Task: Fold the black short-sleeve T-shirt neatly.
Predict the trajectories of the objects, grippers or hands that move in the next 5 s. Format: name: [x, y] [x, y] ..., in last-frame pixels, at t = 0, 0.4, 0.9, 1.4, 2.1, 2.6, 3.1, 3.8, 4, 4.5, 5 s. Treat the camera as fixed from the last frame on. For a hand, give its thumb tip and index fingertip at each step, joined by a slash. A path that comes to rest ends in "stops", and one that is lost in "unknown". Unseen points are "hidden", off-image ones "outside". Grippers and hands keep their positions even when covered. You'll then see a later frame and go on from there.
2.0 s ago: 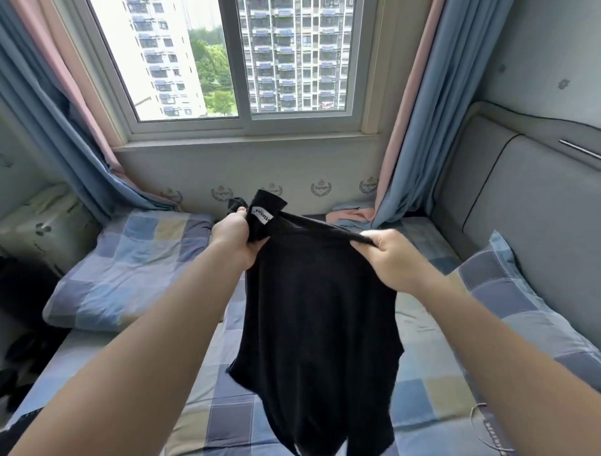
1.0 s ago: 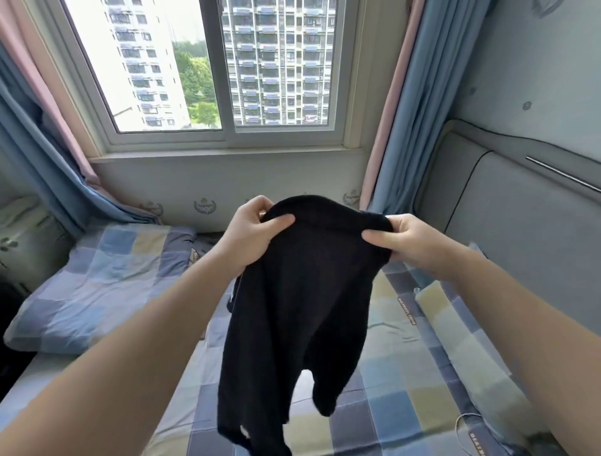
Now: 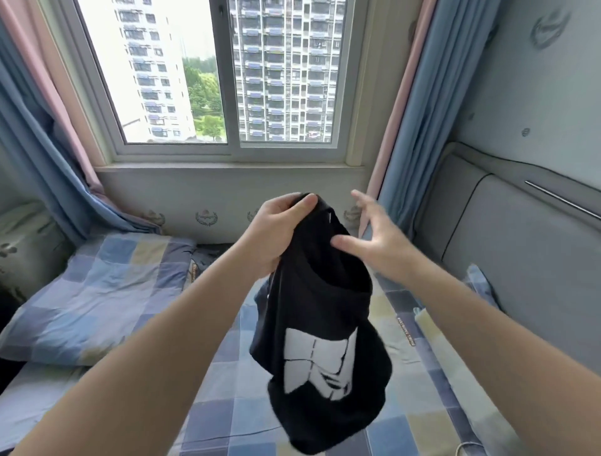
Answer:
black short-sleeve T-shirt: [319, 329] [241, 333] [243, 282] [250, 269] outside outside [287, 444] [282, 429] [282, 429] [282, 443] [286, 447]
left hand: [313, 199]/[323, 208] [248, 226]/[248, 210] [218, 191]/[217, 185] [192, 194]/[216, 196] [231, 294]/[211, 327] [192, 424]/[194, 418] [219, 351]/[215, 356] [264, 402]/[259, 379] outside/[271, 440] outside outside
right hand: [330, 238]/[344, 196] [300, 239]/[300, 238] [248, 150]/[248, 158] [299, 151]/[299, 149] [449, 237]/[427, 251] [499, 380]/[507, 393] [340, 339]/[347, 347] [301, 395]/[314, 374] [326, 451]/[332, 422] outside outside

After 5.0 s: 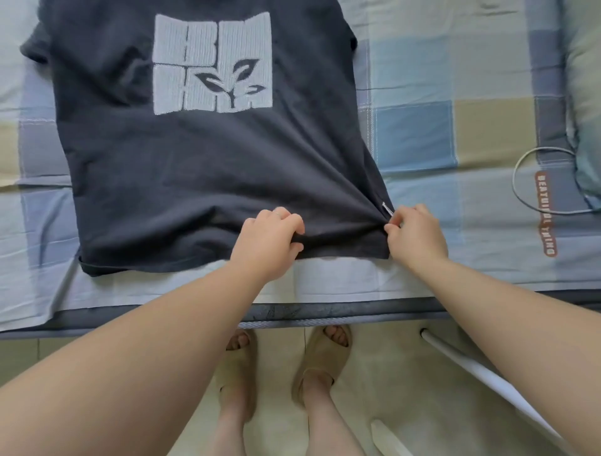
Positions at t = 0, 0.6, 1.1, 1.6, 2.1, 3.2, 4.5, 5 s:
black short-sleeve T-shirt: [214, 127] [220, 126] [210, 127] [214, 121] [214, 121] [211, 114] [229, 151] [227, 150]
left hand: [301, 239]/[299, 228] [101, 264]/[108, 241] [48, 271]/[68, 261] [26, 236]/[46, 226] [18, 68]/[4, 64] outside [294, 45]/[282, 10] [295, 45]/[282, 7]
right hand: [391, 221]/[392, 227] [195, 279]/[190, 231] [164, 252]/[176, 259] [92, 203]/[113, 172] [77, 67]/[80, 20] [84, 55]/[93, 24] [373, 1]/[380, 15] outside

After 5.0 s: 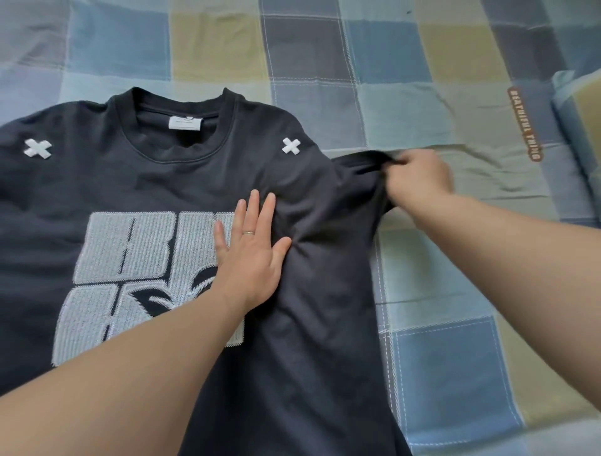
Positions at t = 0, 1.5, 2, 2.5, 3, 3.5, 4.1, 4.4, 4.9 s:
black short-sleeve T-shirt: [188, 338] [184, 317] [190, 322] [185, 341] [175, 351] [185, 352] [182, 353] [180, 351] [174, 351]
left hand: [283, 235]/[267, 193] [313, 202]/[297, 166] [312, 201]/[296, 168] [341, 259]/[313, 202] [360, 272]/[364, 260] [259, 218]/[270, 217] [202, 282]/[210, 242] [211, 277]/[216, 246] [262, 249]/[247, 222]
right hand: [393, 169]/[392, 175] [343, 133]/[346, 150] [419, 175]/[399, 192] [449, 241]/[443, 224] [438, 223]/[437, 219] [330, 183]/[328, 174] [289, 233]/[308, 204] [328, 190]/[352, 211] [409, 198]/[409, 187]

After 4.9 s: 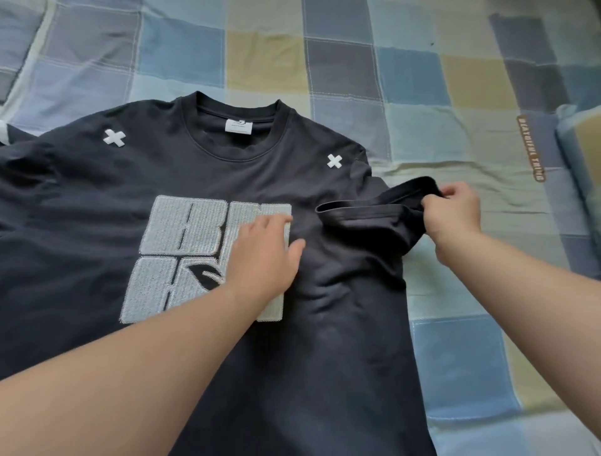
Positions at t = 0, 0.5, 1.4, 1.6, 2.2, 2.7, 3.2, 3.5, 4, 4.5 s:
black short-sleeve T-shirt: [216, 324] [241, 322] [194, 332] [157, 324] [100, 311] [30, 316] [174, 314] [198, 319] [205, 327] [187, 363]
left hand: [303, 239]/[289, 215] [325, 223]/[320, 217] [168, 210]/[166, 193] [55, 190]/[40, 166] outside outside/[18, 126] [96, 266]/[88, 214] [102, 263]/[85, 210] [125, 388]/[135, 318] outside
right hand: [431, 205]/[433, 195] [392, 226]/[393, 223] [238, 249]/[243, 218] [132, 223]/[147, 188] [19, 214]/[44, 182] [92, 108]/[101, 139] [104, 206]/[118, 171] [135, 226]/[145, 187] [287, 355]/[299, 305] outside

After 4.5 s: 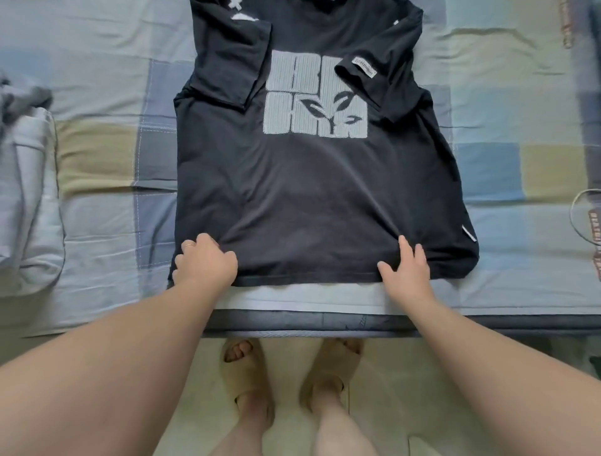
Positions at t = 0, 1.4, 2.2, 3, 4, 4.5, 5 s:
black short-sleeve T-shirt: [317, 146] [305, 239] [307, 237] [310, 169] [304, 137] [319, 126] [301, 137]
left hand: [225, 252]/[212, 248] [155, 362]/[147, 348] [168, 362]/[159, 349] [42, 118]/[77, 96] [260, 112]/[278, 83] [278, 34]/[275, 26] [241, 85]/[226, 55]
right hand: [381, 261]/[401, 238] [425, 363]/[426, 359] [438, 345]/[440, 341] [547, 133]/[553, 136] [342, 123]/[337, 106] [373, 67]/[372, 43] [345, 102]/[357, 77]

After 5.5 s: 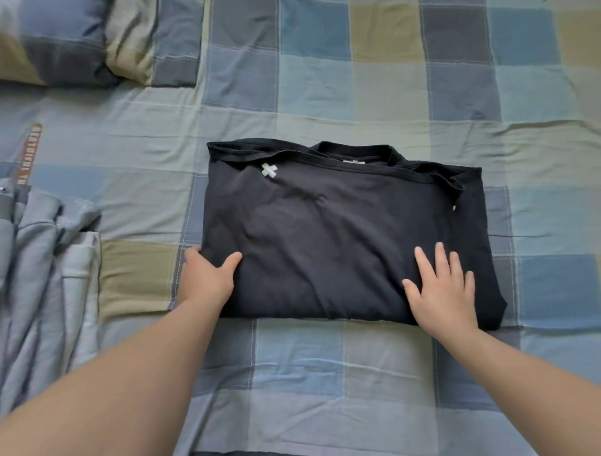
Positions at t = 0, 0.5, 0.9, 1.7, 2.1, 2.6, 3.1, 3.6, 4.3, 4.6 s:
black short-sleeve T-shirt: [346, 240] [358, 245] [453, 244] [424, 242] [420, 244] [416, 279] [423, 351] [394, 298] [384, 294] [382, 319]
left hand: [238, 251]/[202, 253] [258, 229]/[257, 218] [478, 255]/[463, 229] [391, 261]/[350, 221] [387, 263]/[356, 265] [367, 317]/[352, 315] [334, 335]/[341, 344] [375, 295]/[371, 256] [351, 278]/[313, 256] [336, 296]/[322, 296]
right hand: [406, 280]/[421, 249] [417, 277]/[418, 258] [524, 244]/[503, 241] [431, 278]/[427, 242] [458, 275]/[492, 251] [453, 328]/[455, 321] [496, 389]/[494, 401] [419, 300]/[431, 262] [421, 295]/[452, 295] [439, 315]/[443, 309]

